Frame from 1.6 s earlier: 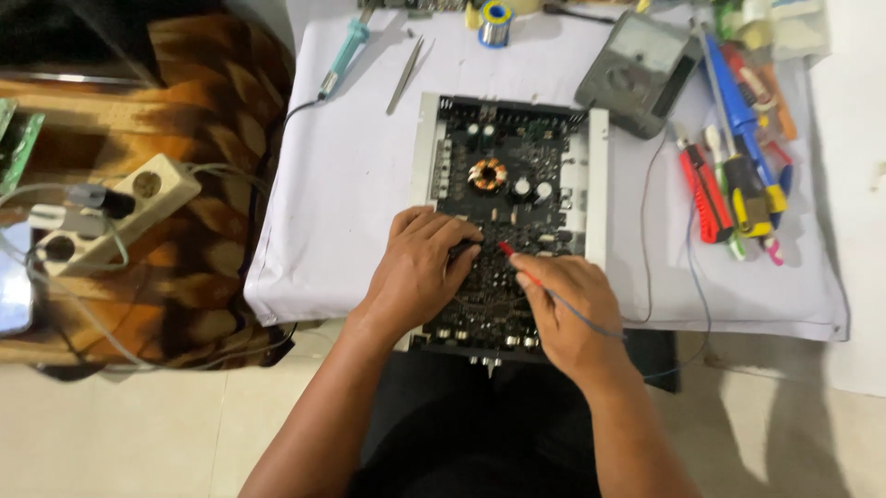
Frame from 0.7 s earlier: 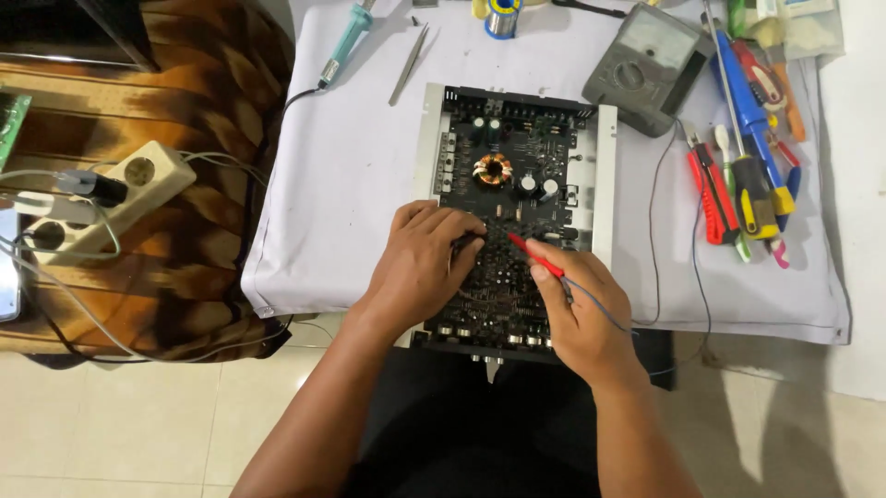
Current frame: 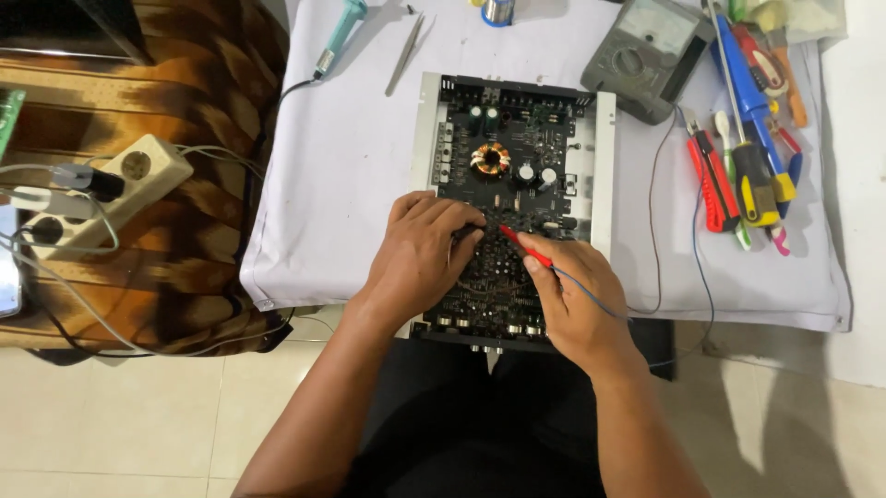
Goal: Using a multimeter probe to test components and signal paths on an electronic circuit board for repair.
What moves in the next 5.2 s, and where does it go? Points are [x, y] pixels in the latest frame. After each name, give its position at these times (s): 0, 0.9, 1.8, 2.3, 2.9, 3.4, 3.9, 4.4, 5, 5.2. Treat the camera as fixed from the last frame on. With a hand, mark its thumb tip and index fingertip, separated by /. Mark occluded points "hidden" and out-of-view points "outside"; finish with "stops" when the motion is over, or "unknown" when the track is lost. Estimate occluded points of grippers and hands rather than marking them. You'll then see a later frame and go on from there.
red multimeter probe: [526, 246] [530, 248] [553, 264] stops
black multimeter probe: [465, 230] [464, 228] [467, 237] [468, 236] [472, 239] [471, 237] [474, 244] stops
left hand: [478, 235]/[479, 225] [480, 234]/[483, 225] [485, 244]/[486, 233] [486, 242]/[488, 233] [490, 243]/[487, 240] [489, 238]/[487, 232] [492, 245]/[491, 238] [493, 249]/[493, 241] stops
right hand: [531, 258]/[521, 236] [535, 261]/[522, 238] [544, 257]/[542, 251] [546, 251]/[540, 245] [548, 257]/[542, 251] [547, 257]/[543, 251] [543, 261]/[538, 257] [540, 261]/[533, 255] stops

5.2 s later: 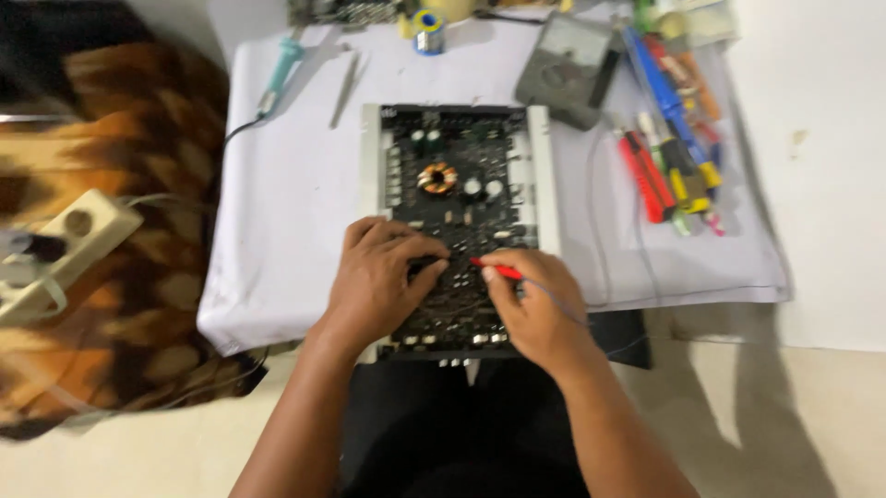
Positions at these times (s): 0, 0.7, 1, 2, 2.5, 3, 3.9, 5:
left hand: [442, 268]/[442, 255] [430, 258]/[430, 254] [431, 258]/[431, 255] [432, 269]/[430, 265] stops
right hand: [488, 268]/[483, 259] [482, 279]/[476, 270] [482, 278]/[473, 270] [482, 282]/[478, 277] [482, 276]/[481, 272] [484, 274]/[476, 272] [488, 275]/[485, 273] [475, 275]/[477, 269]

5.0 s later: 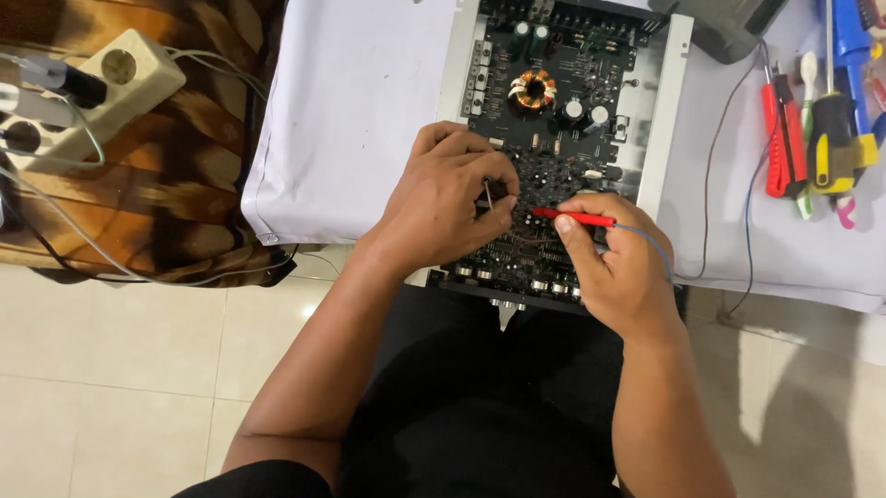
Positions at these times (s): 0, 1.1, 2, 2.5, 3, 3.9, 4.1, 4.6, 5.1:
red multimeter probe: [573, 217] [568, 220] [571, 222] [590, 221] [591, 227] [595, 222] [588, 225] [592, 229] [587, 234]
right hand: [564, 215]/[566, 209] [557, 222]/[560, 212] [559, 224]/[561, 214] [575, 226]/[573, 214] [582, 224]/[583, 217] [581, 221]/[583, 216] [576, 224]/[576, 219] [580, 228]/[578, 223] [579, 231]/[572, 231]

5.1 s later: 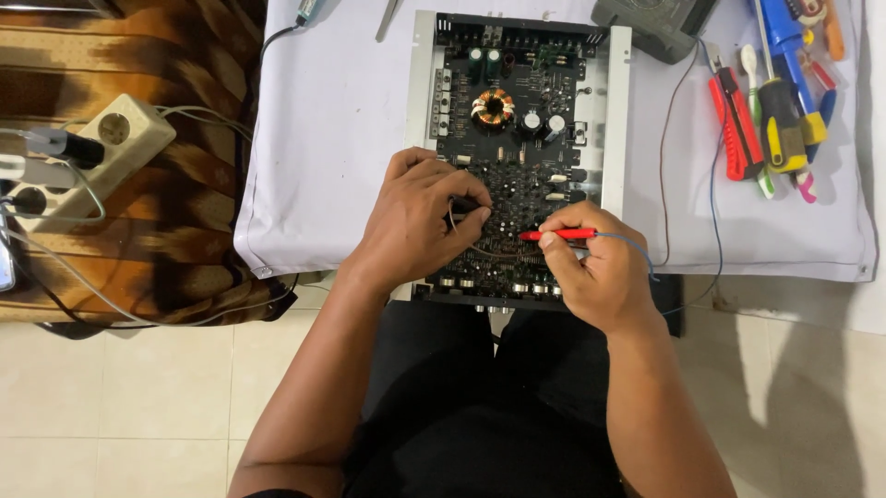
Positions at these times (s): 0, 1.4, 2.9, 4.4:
black multimeter probe: [465, 203] [464, 205] [463, 205] [470, 224]
left hand: [483, 209]/[482, 204] [483, 212]/[481, 205] [482, 212]/[480, 205] [487, 232]/[488, 227]

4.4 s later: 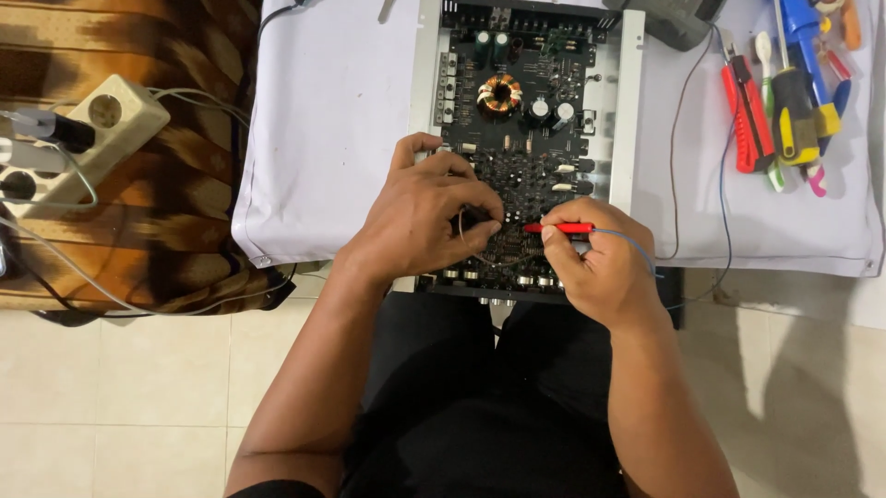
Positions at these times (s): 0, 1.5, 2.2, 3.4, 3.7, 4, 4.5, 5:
left hand: [493, 223]/[494, 218] [495, 222]/[495, 214] [491, 219]/[488, 213] [491, 219]/[488, 211] [489, 211]/[488, 202] stops

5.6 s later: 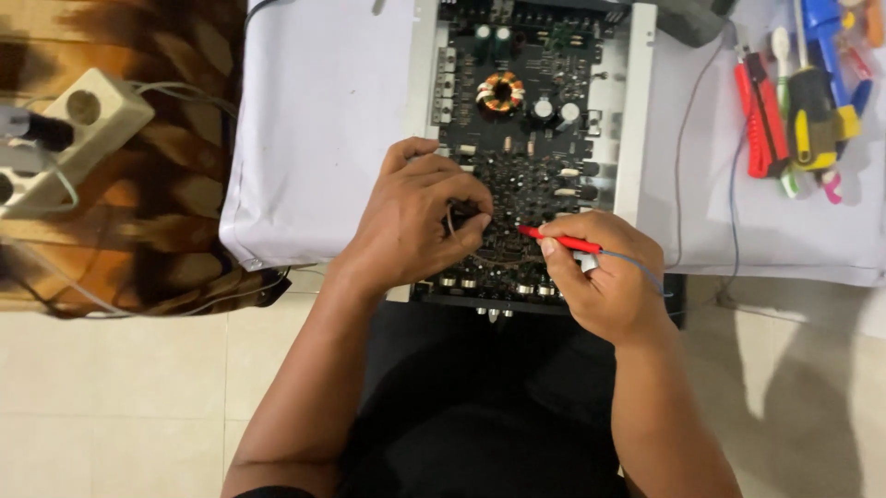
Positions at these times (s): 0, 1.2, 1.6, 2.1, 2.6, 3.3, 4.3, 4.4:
red multimeter probe: [559, 241] [576, 233] [566, 236] [564, 234] [570, 230] stops
black multimeter probe: [465, 208] [475, 217] [473, 217] [473, 216] [475, 213] [474, 218] [479, 225] [480, 224]
left hand: [483, 218]/[483, 210] [500, 224]/[503, 214] [501, 220]/[501, 211] [500, 221]/[499, 214] [500, 218]/[501, 210] [499, 223]/[499, 217] [504, 232]/[503, 223] [506, 234]/[504, 225]
right hand: [545, 233]/[542, 230] [568, 221]/[563, 224] [556, 224]/[550, 225] [555, 224]/[550, 224] [557, 220]/[554, 219] [561, 223]/[558, 224] stops

